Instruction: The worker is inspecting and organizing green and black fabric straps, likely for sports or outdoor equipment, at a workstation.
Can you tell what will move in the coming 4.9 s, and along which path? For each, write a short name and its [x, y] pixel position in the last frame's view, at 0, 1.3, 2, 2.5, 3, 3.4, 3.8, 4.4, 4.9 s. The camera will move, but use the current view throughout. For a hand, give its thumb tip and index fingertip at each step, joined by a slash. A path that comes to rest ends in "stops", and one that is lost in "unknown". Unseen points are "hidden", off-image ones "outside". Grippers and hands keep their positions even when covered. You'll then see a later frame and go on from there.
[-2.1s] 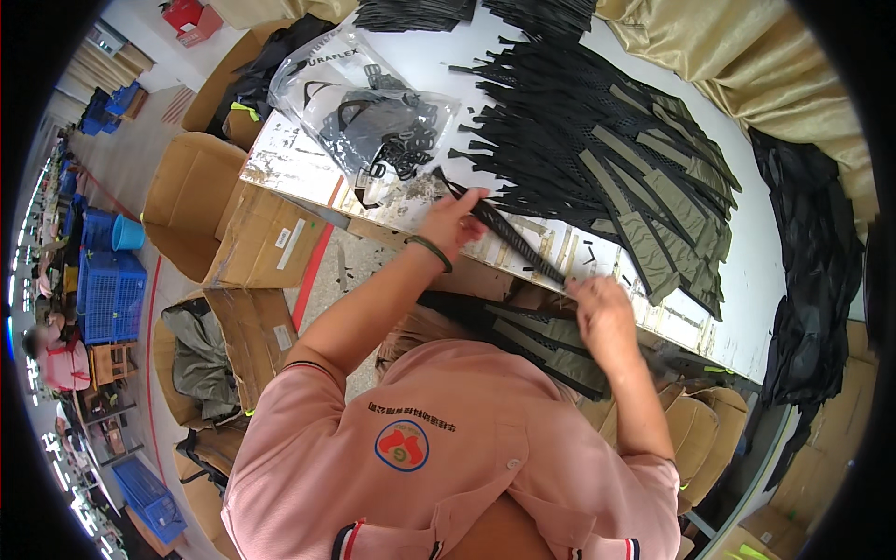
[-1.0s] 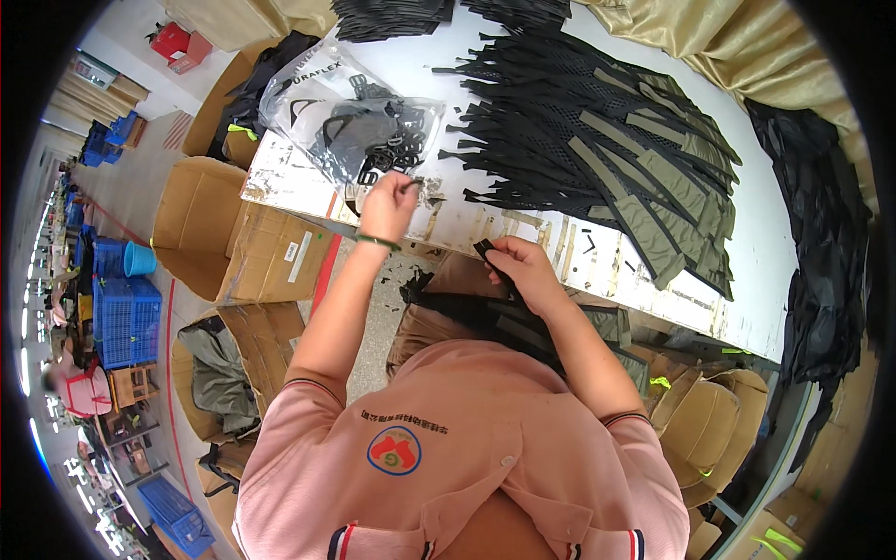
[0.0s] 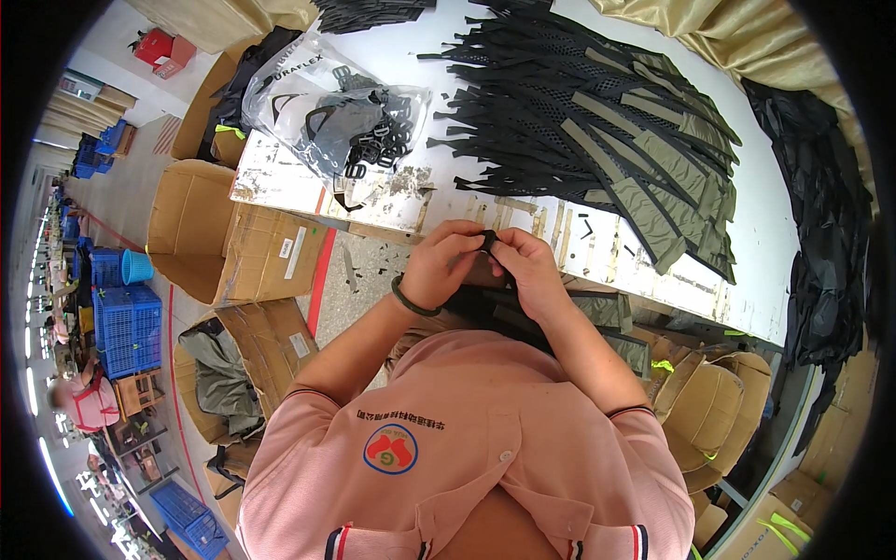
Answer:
green and black mesh strap: [577, 141] [577, 141] [577, 141] [577, 141] [577, 141] [577, 141] [580, 143] [537, 277] [505, 304]
black plastic buckle: [487, 239] [489, 251] [495, 274] [488, 270] [482, 265] [486, 276] hidden hidden hidden
left hand: [472, 252]/[479, 244] [479, 248]/[476, 246] [491, 295]/[497, 278] [481, 287]/[491, 283] [479, 285]/[493, 286] [474, 295]/[481, 285] [416, 273]/[406, 254] [468, 202]/[471, 197] [453, 215]/[447, 214]
right hand: [495, 244]/[489, 246] [489, 268]/[502, 255] [498, 254]/[495, 259] [492, 269]/[490, 262] [497, 272]/[498, 261] [495, 275]/[499, 267] [615, 190]/[620, 165] [599, 345]/[586, 334] [478, 257]/[477, 252]

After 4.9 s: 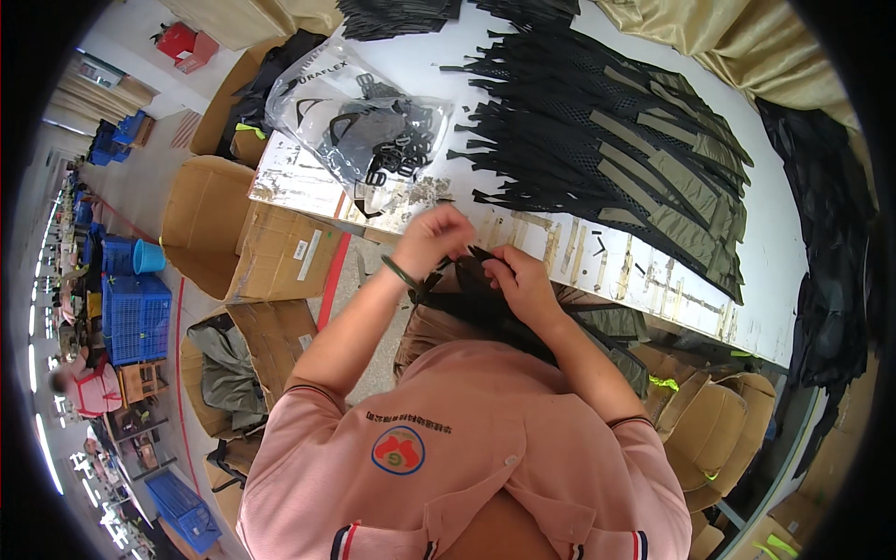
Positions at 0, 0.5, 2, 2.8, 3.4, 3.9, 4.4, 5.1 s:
green and black mesh strap: [515, 316] [513, 321] [534, 320] [529, 324] stops
black plastic buckle: hidden [421, 159] [496, 253] [502, 264] [501, 269] [508, 257] [510, 263] [516, 283]
left hand: [468, 227]/[463, 225] [428, 171]/[411, 165] [482, 239]/[489, 250] [493, 252]/[498, 264] [491, 253]/[499, 261] [499, 247]/[500, 255] [505, 254]/[498, 252] [512, 293]/[516, 277]
right hand: [491, 269]/[490, 264] [477, 287]/[476, 278] [520, 264]/[513, 262] [516, 270]/[515, 264] [510, 281]/[511, 273] [519, 271]/[517, 260] [515, 274]/[525, 262] [527, 264]/[523, 264]

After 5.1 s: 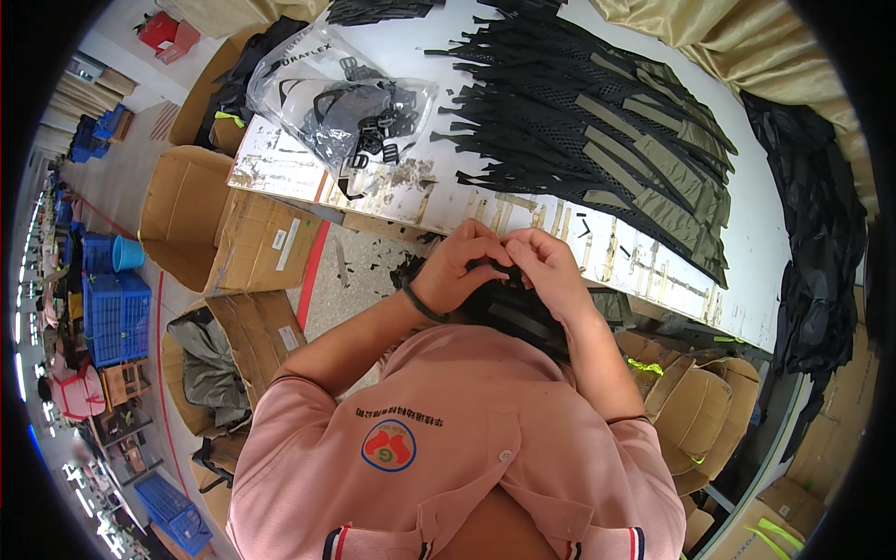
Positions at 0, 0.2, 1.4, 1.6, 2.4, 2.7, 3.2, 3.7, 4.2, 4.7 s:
green and black mesh strap: hidden hidden [521, 281] [513, 299] stops
black plastic buckle: hidden hidden hidden hidden [428, 174] [454, 212] [467, 219] [481, 234] [483, 240] [488, 238]
left hand: [499, 274]/[504, 257] [490, 284]/[498, 271] [466, 208]/[468, 207] [469, 219]/[468, 219] [425, 177]/[425, 172] [445, 203]/[445, 203] [454, 206]/[464, 214] [472, 219]/[480, 227] [471, 223]/[473, 230] [483, 228]/[475, 229]
right hand: [515, 244]/[511, 245] [509, 244]/[506, 252] [559, 311]/[559, 296] [490, 256]/[491, 249] [479, 245]/[476, 239] [488, 238]/[482, 230] [494, 238]/[485, 226] [491, 251]/[488, 250] [494, 250]/[489, 241] [489, 252]/[498, 238]

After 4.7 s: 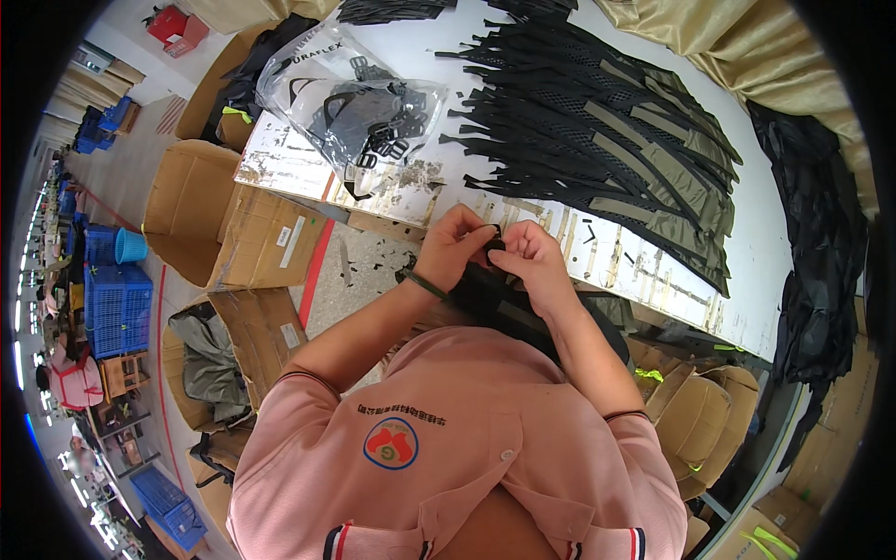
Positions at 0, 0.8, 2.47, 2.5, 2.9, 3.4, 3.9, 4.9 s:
green and black mesh strap: [518, 305] [520, 311] [518, 286] [516, 285] [516, 315] [524, 314] [524, 314] hidden
green and black mesh strap: hidden hidden hidden hidden hidden [600, 196] [579, 249] [500, 302]
black plastic buckle: [494, 242] [508, 247] [435, 194] [430, 192] hidden hidden hidden hidden
left hand: [490, 231]/[481, 233] [504, 281]/[501, 247] [457, 212]/[459, 206] [451, 210]/[453, 204] [415, 272]/[411, 276] [488, 258]/[493, 253] [490, 193]/[506, 178] [463, 234]/[468, 235]
right hand: [495, 256]/[505, 243] [501, 257]/[523, 251] [580, 350]/[567, 321] [581, 354]/[568, 324] [588, 379]/[583, 341] [612, 210]/[614, 193] [614, 255]/[614, 250] [479, 246]/[474, 241]

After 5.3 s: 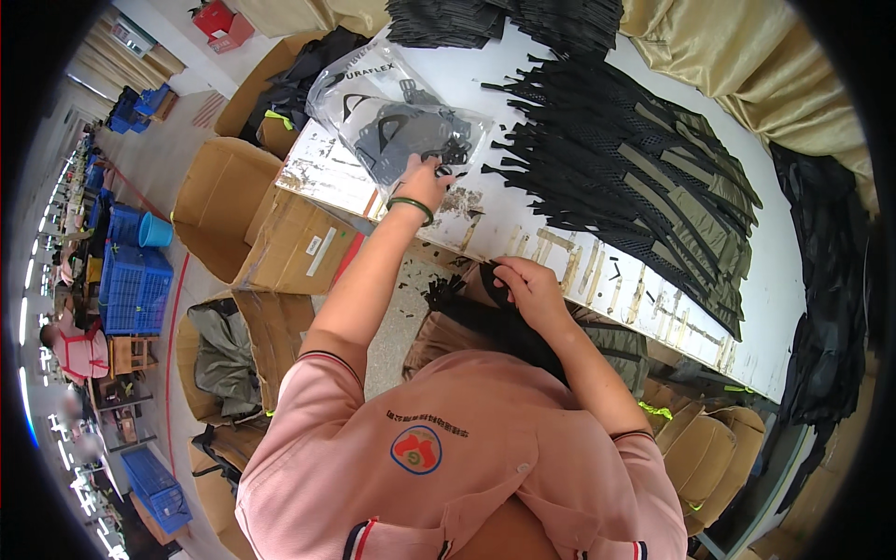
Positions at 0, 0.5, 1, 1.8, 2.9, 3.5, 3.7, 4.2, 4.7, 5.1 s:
green and black mesh strap: [521, 330] [532, 329] [545, 335] [540, 340] [548, 343] [547, 347] [547, 347] hidden hidden hidden
green and black mesh strap: hidden hidden hidden hidden [635, 188] [634, 191] [630, 186] [556, 318] [520, 332] [523, 336]
black plastic buckle: [442, 169] [468, 184] [516, 260] [528, 265] [538, 291] hidden hidden hidden hidden hidden
left hand: [451, 178]/[441, 167] [472, 197]/[470, 187] [509, 246]/[516, 252] [523, 254]/[521, 262] [521, 315]/[526, 297] [540, 279]/[541, 287] [574, 236]/[581, 254] [509, 244]/[509, 240] [495, 253]/[490, 250] [461, 161]/[453, 146]
right hand: [504, 272]/[499, 270] [511, 271]/[508, 268] [531, 276]/[527, 271] [540, 275]/[539, 268] [541, 271]/[533, 278] [661, 224]/[661, 206] [660, 233]/[657, 218] [592, 371]/[590, 361] [502, 283]/[500, 270] [496, 281]/[492, 268]

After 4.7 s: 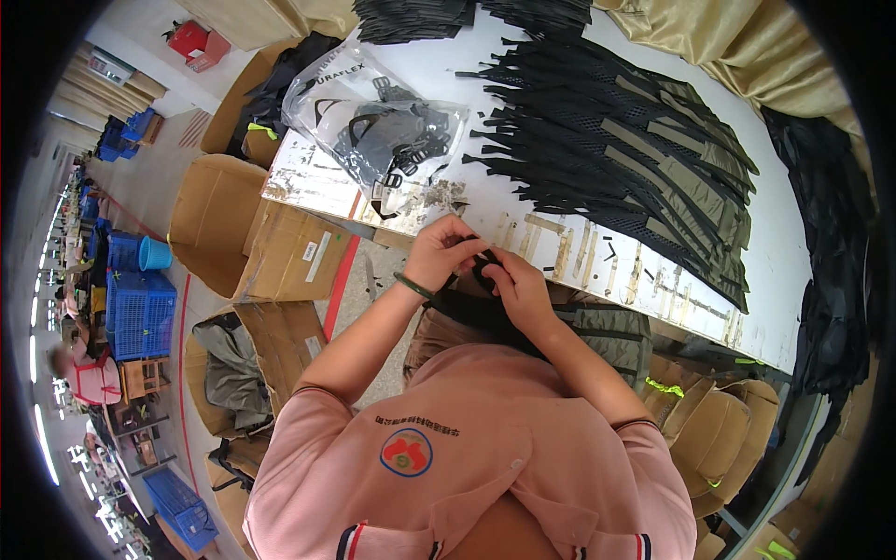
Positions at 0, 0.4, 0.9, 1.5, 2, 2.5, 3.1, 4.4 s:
green and black mesh strap: [512, 322] [515, 326] [543, 317] [545, 323] [541, 323] [540, 325] [542, 326] [534, 334]
black plastic buckle: hidden [434, 148] [463, 192] [506, 249] [510, 258] [516, 260] [525, 256] hidden
left hand: [480, 243]/[475, 241] [441, 154]/[431, 139] [460, 198]/[462, 194] [495, 237]/[516, 240] [502, 247]/[521, 250] [506, 246]/[515, 251] [519, 246]/[514, 245] [437, 288]/[430, 270]
right hand: [491, 273]/[488, 260] [484, 271]/[479, 259] [510, 252]/[502, 251] [523, 263]/[514, 264] [519, 271]/[519, 262] [524, 271]/[521, 255] [526, 273]/[535, 260] [668, 175]/[668, 165]

